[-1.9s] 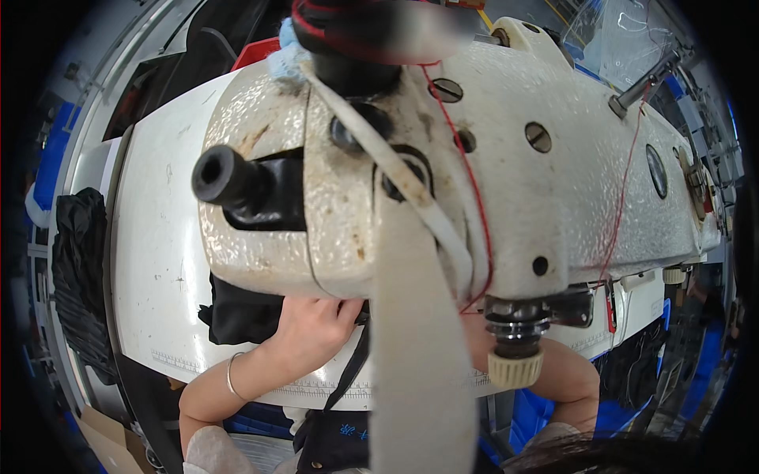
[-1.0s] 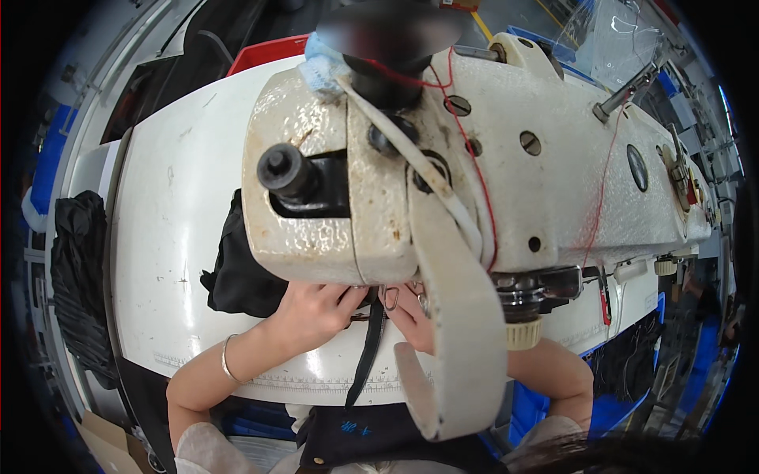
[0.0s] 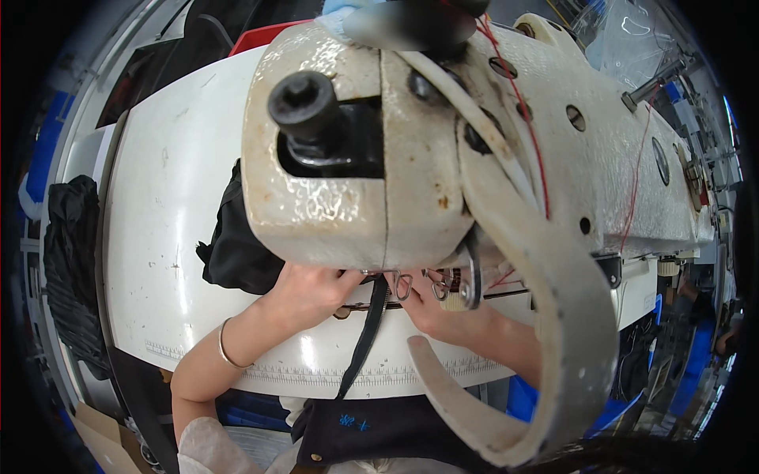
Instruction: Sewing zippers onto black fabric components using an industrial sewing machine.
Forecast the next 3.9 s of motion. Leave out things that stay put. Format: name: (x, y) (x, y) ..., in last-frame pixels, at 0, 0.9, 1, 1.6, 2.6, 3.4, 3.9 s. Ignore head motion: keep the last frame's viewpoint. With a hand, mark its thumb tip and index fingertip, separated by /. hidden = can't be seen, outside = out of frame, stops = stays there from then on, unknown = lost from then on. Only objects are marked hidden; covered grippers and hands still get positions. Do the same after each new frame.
black fabric pouch: (240, 249) (252, 228) (252, 229) (247, 246) (254, 293) (317, 298) (268, 254)
black zipper strip: (372, 320) (378, 313) (379, 313) (366, 315) (380, 329) (389, 301) (382, 298)
left hand: (344, 280)/(358, 263) (346, 270)/(356, 253) (346, 269)/(356, 251) (336, 273)/(346, 257) (355, 306)/(373, 285) (352, 393)/(361, 383) (222, 225)/(236, 220)
right hand: (418, 274)/(395, 254) (422, 288)/(409, 273) (426, 289)/(413, 273) (397, 295)/(393, 285) (405, 310)/(382, 301) (409, 377)/(396, 364) (411, 378)/(401, 365)

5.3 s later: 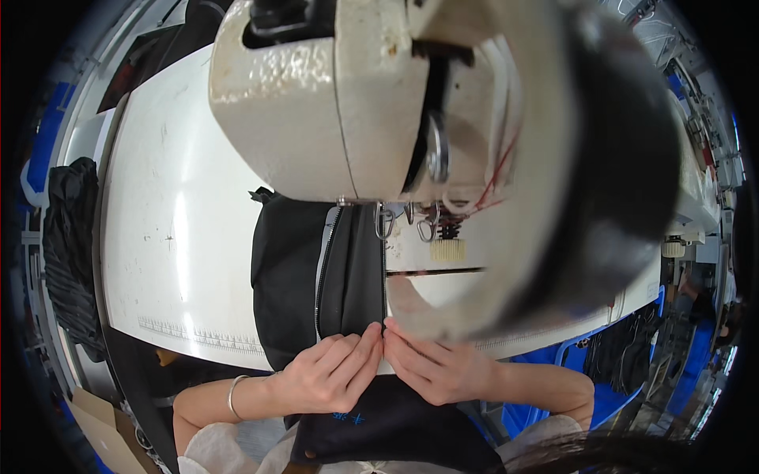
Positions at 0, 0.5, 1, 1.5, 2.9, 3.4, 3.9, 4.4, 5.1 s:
black fabric pouch: (311, 275) (269, 267) (264, 267) hidden (263, 151) (263, 185) (336, 327) (344, 413) (543, 350)
black zipper strip: (383, 273) hidden hidden hidden hidden hidden (332, 278) (319, 376) hidden
left hand: (355, 355)/(369, 339) (347, 284)/(364, 263) (337, 275)/(356, 258) (331, 281)/(347, 266) (343, 231)/(346, 219) (328, 266)/(342, 251) (255, 280)/(249, 272) (193, 372)/(179, 375) (316, 297)/(325, 291)
right hand: (413, 366)/(398, 344) (396, 286)/(388, 268) (394, 271)/(389, 256) (397, 276)/(392, 259) (421, 263)/(407, 237) (367, 302)/(370, 272) (424, 307)/(433, 301) (366, 425)/(406, 395) (526, 355)/(540, 336)

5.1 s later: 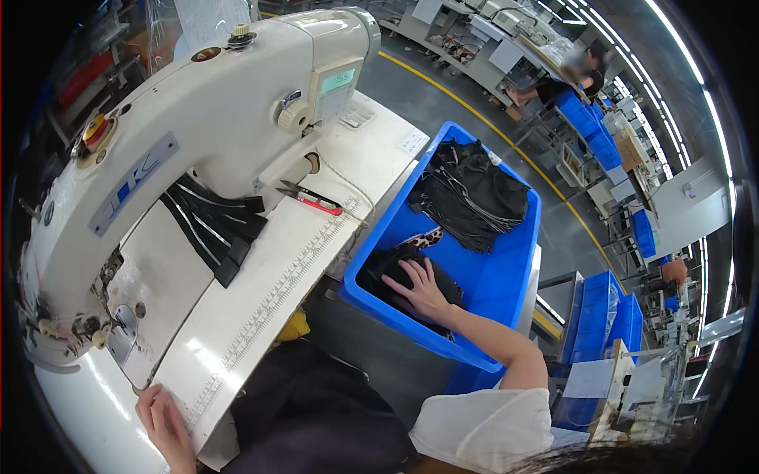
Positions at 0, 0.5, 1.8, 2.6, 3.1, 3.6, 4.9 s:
black fabric pouch: (403, 282) (411, 256) hidden hidden hidden hidden hidden
left hand: (167, 407)/(165, 399) outside unknown
right hand: (396, 300)/(386, 277) (415, 279)/(419, 279) (171, 434)/(152, 438) unknown

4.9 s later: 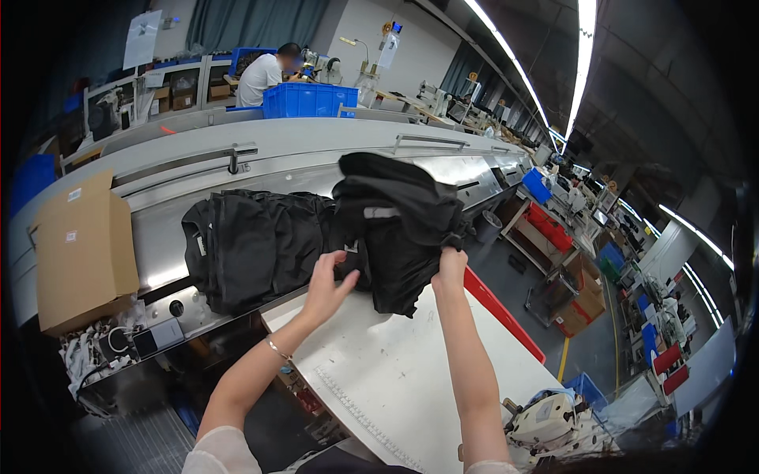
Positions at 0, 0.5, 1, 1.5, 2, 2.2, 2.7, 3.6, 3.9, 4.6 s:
bundle of black fabric pieces: (397, 231) (515, 213) (424, 222) (339, 323) (324, 318) (341, 312) stops
stack of black fabric pieces: (261, 246) (283, 247) (263, 245) stops
black fabric pouch: hidden hidden hidden hidden hidden (339, 287) (346, 287) (453, 450) (445, 440) (434, 443)
left hand: (355, 277)/(344, 251) (362, 270)/(359, 259) (322, 253)/(302, 240) (261, 277)/(304, 279) (277, 307)/(272, 290) (277, 294)/(273, 276) (296, 292)/(293, 255) (426, 438)/(425, 435) (440, 462)/(451, 454) (441, 425)/(455, 423)
right hand: (439, 237)/(438, 229) (549, 240)/(550, 227) (462, 233)/(462, 223) (403, 316)/(381, 311) (367, 286)/(368, 270) (291, 305)/(313, 294) (312, 290)/(317, 293) outside outside/(368, 461) (430, 449)/(434, 434)

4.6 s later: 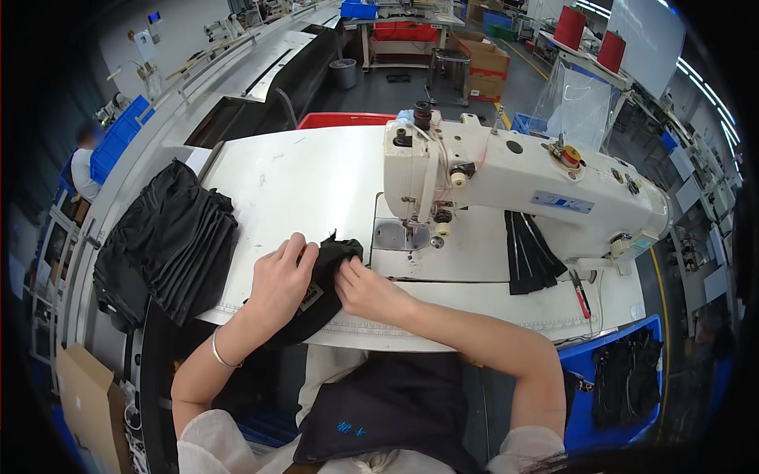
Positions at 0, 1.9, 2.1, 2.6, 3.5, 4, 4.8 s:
black fabric pouch: (311, 290) (298, 274) (306, 281) (339, 293) (368, 269) (375, 243) (375, 243)
left hand: (308, 266)/(313, 253) (304, 263)/(317, 241) (305, 234)/(323, 218) (364, 233)/(365, 224) (385, 220)/(391, 213) (354, 222)/(358, 218) (499, 242)/(506, 221)
right hand: (358, 294)/(349, 276) (372, 263)/(367, 235) (364, 305)/(346, 279) (369, 340)/(349, 313) (408, 318)/(394, 300) (509, 232)/(507, 227) (515, 222)/(516, 219)

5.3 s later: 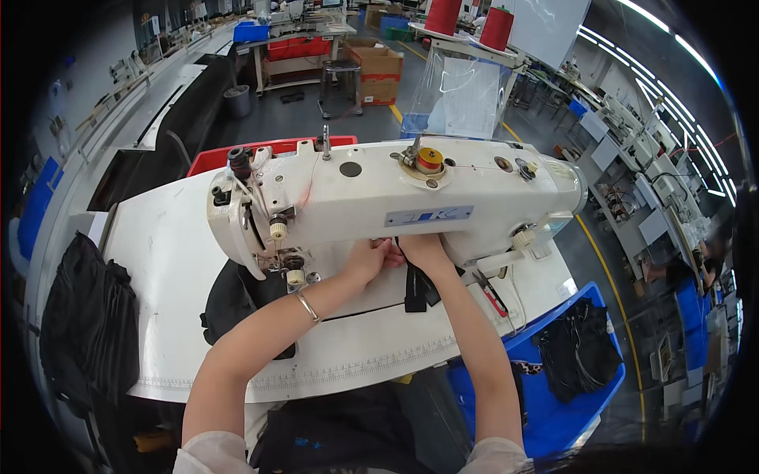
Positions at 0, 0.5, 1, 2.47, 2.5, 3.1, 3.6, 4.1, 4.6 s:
black zipper strip: hidden hidden hidden hidden hidden hidden hidden (406, 286) (495, 264)
left hand: (398, 243)/(399, 244) (394, 229)/(388, 219) (399, 230)/(398, 230) (400, 229)/(401, 225) (400, 230)/(400, 224) (401, 235)/(398, 227) (403, 242)/(403, 233) (404, 253)/(406, 234) (403, 262)/(404, 238)
right hand: (397, 227)/(399, 226) (399, 231)/(399, 227) (406, 236)/(407, 231) (406, 236)/(411, 232) (406, 235)/(410, 231) (401, 237)/(408, 237) (407, 238)/(411, 238) (410, 238)/(416, 233) (506, 283)/(515, 275)

